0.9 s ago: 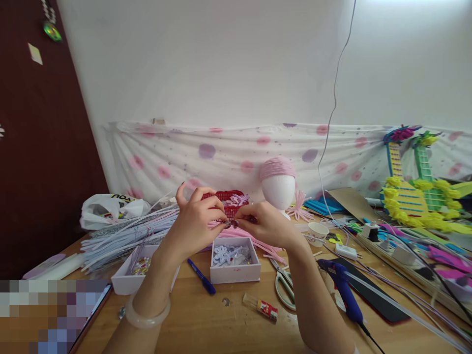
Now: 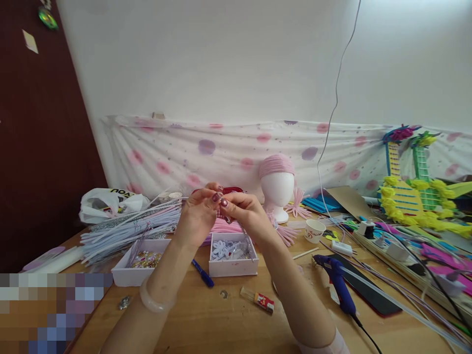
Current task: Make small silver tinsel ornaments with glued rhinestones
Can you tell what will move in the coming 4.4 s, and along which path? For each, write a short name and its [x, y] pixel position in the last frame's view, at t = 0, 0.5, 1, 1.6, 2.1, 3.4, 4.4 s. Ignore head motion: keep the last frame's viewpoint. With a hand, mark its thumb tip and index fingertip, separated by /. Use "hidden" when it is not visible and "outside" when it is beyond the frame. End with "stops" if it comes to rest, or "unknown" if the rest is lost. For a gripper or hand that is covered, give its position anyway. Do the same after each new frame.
silver tinsel pipe cleaner: [220, 199] [228, 193] [230, 196] [231, 207] [227, 217] [226, 198] [222, 194]
left hand: [222, 196]/[216, 196] [226, 192]/[225, 191] [227, 197]/[231, 196] [225, 207]/[230, 209] [220, 213]/[224, 223] [226, 195]/[218, 196] [217, 195]/[219, 197]
right hand: [219, 202]/[220, 212] [230, 197]/[227, 199] [233, 199]/[233, 205] [232, 211]/[233, 215] [233, 222]/[233, 227] [227, 201]/[223, 203] [222, 197]/[221, 199]

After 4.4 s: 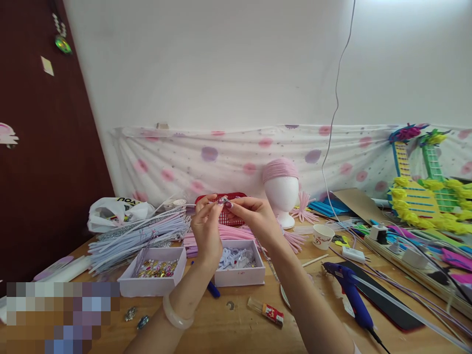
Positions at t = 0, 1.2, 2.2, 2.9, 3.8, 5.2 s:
silver tinsel pipe cleaner: [225, 202] [233, 233] [222, 201] [216, 203] [224, 199] [234, 233]
left hand: [220, 202]/[222, 205] [228, 232]/[230, 239] [222, 199]/[215, 200] [214, 203]/[211, 206] [221, 202]/[224, 203] [226, 231]/[233, 238]
right hand: [224, 205]/[224, 207] [236, 235]/[230, 238] [224, 205]/[224, 206] [219, 207]/[214, 207] [227, 202]/[227, 202] [239, 231]/[237, 236]

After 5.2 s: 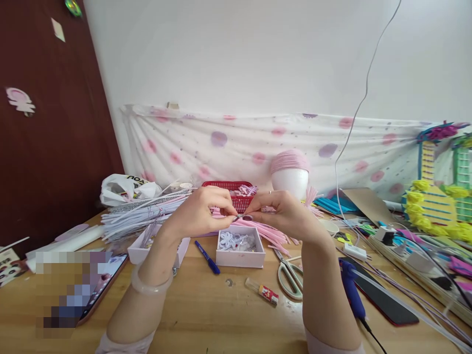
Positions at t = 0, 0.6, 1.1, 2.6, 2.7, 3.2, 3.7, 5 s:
silver tinsel pipe cleaner: [240, 216] [237, 193] [238, 186] [241, 189] [240, 191] [232, 218] [231, 212] [233, 188]
left hand: [233, 213]/[240, 221] [234, 192]/[231, 189] [234, 191]/[233, 187] [236, 187]/[244, 190] [231, 190]/[242, 192] [226, 214]/[228, 223] [224, 208]/[227, 216] [231, 188]/[226, 188]
right hand: [246, 215]/[243, 219] [237, 201]/[237, 200] [240, 189]/[239, 191] [247, 189]/[244, 191] [245, 196]/[241, 198] [236, 217]/[236, 229] [237, 210]/[227, 212] [236, 193]/[232, 197]

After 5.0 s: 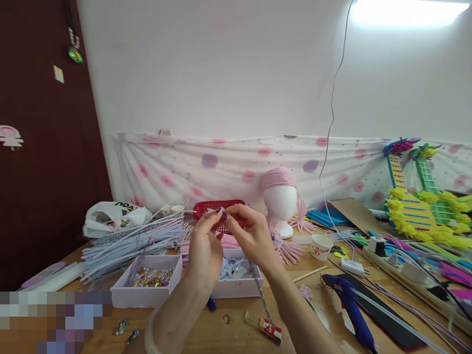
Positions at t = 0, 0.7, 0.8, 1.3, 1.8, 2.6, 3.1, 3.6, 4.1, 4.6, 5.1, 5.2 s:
silver tinsel pipe cleaner: [223, 212] [228, 211] [224, 210] [231, 212] [226, 249] [213, 221] [219, 209] [232, 227] [229, 242] [233, 225] [219, 210] [219, 210]
left hand: [221, 212]/[216, 212] [225, 211]/[223, 212] [222, 210]/[220, 213] [225, 214]/[228, 217] [224, 247]/[223, 260] [216, 206]/[207, 211] [220, 208]/[214, 212] [229, 227]/[234, 229] [226, 241]/[229, 250] [229, 222]/[229, 226] [218, 211]/[212, 211] [219, 211]/[213, 212]
right hand: [226, 218]/[222, 222] [228, 215]/[225, 217] [225, 213]/[222, 216] [231, 217]/[230, 221] [228, 247]/[224, 257] [208, 235]/[207, 245] [220, 216]/[216, 213] [235, 228]/[230, 231] [235, 241]/[230, 253] [237, 229]/[230, 229] [222, 216]/[216, 217] [222, 216]/[215, 217]

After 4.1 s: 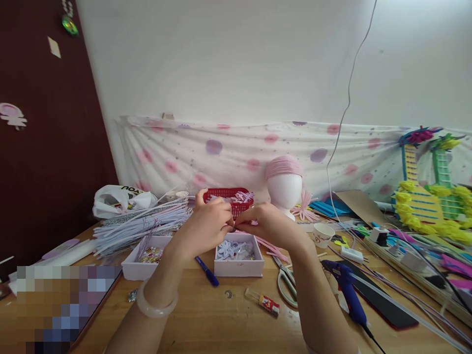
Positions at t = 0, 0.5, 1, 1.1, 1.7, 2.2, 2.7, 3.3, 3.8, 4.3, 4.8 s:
silver tinsel pipe cleaner: [234, 226] [238, 210] [225, 195] [225, 194] [240, 209] [238, 240] [233, 222] [224, 198] [223, 196] [234, 202] [227, 238]
left hand: [231, 225]/[234, 234] [235, 207]/[235, 210] [224, 195]/[218, 195] [225, 195]/[219, 196] [238, 207]/[233, 218] [236, 244]/[235, 250] [229, 220]/[222, 226] [225, 190]/[218, 190] [224, 190]/[221, 193] [229, 192]/[236, 205] [225, 237]/[226, 246]
right hand: [239, 226]/[235, 236] [243, 213]/[235, 214] [228, 200]/[221, 201] [228, 200]/[221, 201] [245, 213]/[244, 219] [242, 240]/[237, 249] [243, 224]/[237, 228] [225, 203]/[218, 196] [224, 203]/[220, 200] [238, 209]/[240, 212] [237, 239]/[234, 248]

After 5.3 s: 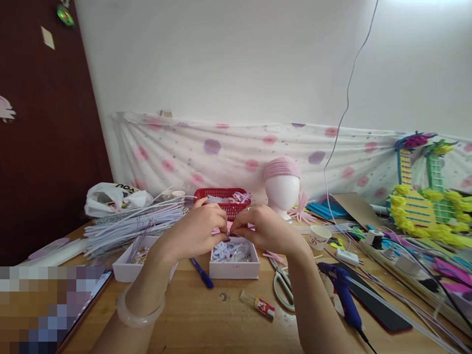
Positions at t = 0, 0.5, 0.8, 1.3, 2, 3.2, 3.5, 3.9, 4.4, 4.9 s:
silver tinsel pipe cleaner: [228, 234] [231, 215] [229, 202] [224, 200] [228, 197] [231, 222] [226, 237] [228, 236] [225, 197] [220, 197]
left hand: [226, 233]/[226, 246] [227, 214]/[227, 220] [230, 196]/[222, 193] [225, 192]/[219, 191] [226, 193]/[219, 193] [232, 223]/[235, 223] [228, 238]/[226, 246] [226, 234]/[224, 243] [226, 191]/[216, 196] [219, 190]/[218, 197]
right hand: [236, 230]/[230, 239] [239, 218]/[233, 219] [224, 214]/[227, 212] [217, 210]/[218, 205] [226, 206]/[228, 201] [236, 224]/[232, 229] [232, 235]/[230, 249] [232, 232]/[228, 242] [225, 207]/[222, 204] [221, 204]/[218, 207]

